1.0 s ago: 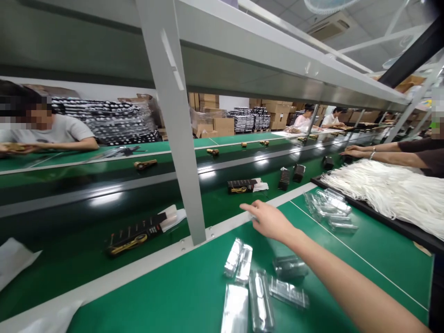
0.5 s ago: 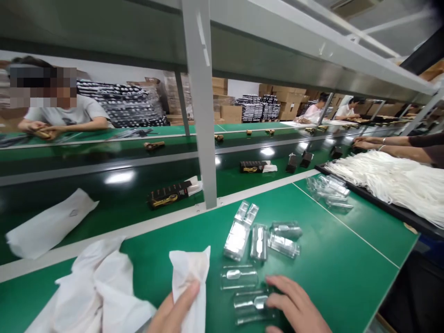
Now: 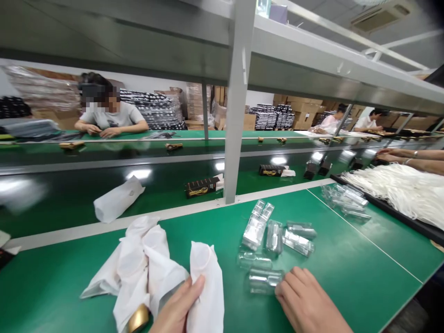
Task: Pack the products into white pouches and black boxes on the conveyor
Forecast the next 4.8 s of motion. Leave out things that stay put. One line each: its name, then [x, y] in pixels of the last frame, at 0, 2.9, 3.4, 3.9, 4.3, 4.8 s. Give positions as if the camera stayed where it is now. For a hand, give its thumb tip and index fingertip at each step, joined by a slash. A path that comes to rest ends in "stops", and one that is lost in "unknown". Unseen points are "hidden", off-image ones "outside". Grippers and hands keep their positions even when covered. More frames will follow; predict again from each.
product in white pouch: [206, 287] [196, 235] [192, 236] [188, 237] [185, 238] [194, 248]
black product box: hidden outside hidden [102, 228] [140, 246] [167, 254]
clear plastic blister tray: [266, 281] [230, 253] [224, 254] [219, 254] [215, 254] hidden
left hand: [212, 272]/[210, 266] [191, 230]/[199, 228] outside [110, 247]/[104, 227] [147, 278]/[148, 242] [166, 274]/[173, 246]

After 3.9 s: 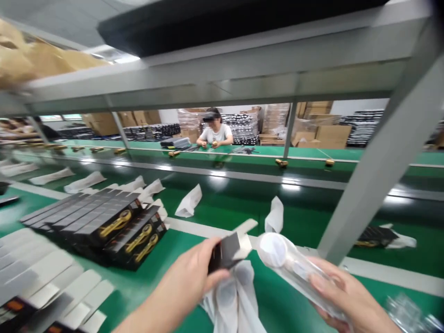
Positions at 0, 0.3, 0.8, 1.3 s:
product in white pouch: [304, 315] [302, 316] outside [266, 211]
product in white pouch: [275, 216] [275, 216] [275, 216] [298, 215]
black product box: [225, 252] [260, 304] outside [253, 208]
clear plastic blister tray: [317, 328] [310, 318] hidden hidden
left hand: [224, 267]/[219, 240] outside/[257, 288] outside/[285, 316] [257, 210]/[256, 201]

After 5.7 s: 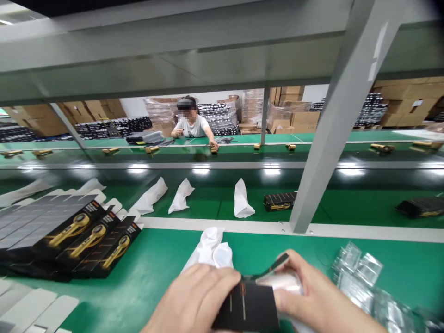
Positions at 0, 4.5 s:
product in white pouch: [286, 289] [329, 196]
product in white pouch: [242, 200] [252, 302]
black product box: [246, 305] [274, 203]
left hand: outside/[242, 283] [230, 323]/[229, 284]
right hand: [272, 281]/[276, 275] [253, 319]/[245, 289]

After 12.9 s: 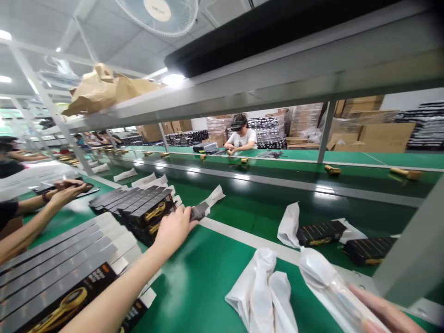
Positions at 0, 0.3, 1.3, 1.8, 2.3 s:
product in white pouch: hidden [331, 291] outside outside outside
black product box: [191, 216] [263, 268] hidden hidden outside
clear plastic blister tray: hidden [355, 315] outside outside hidden
left hand: [200, 221]/[197, 213] [263, 288]/[256, 260] unknown

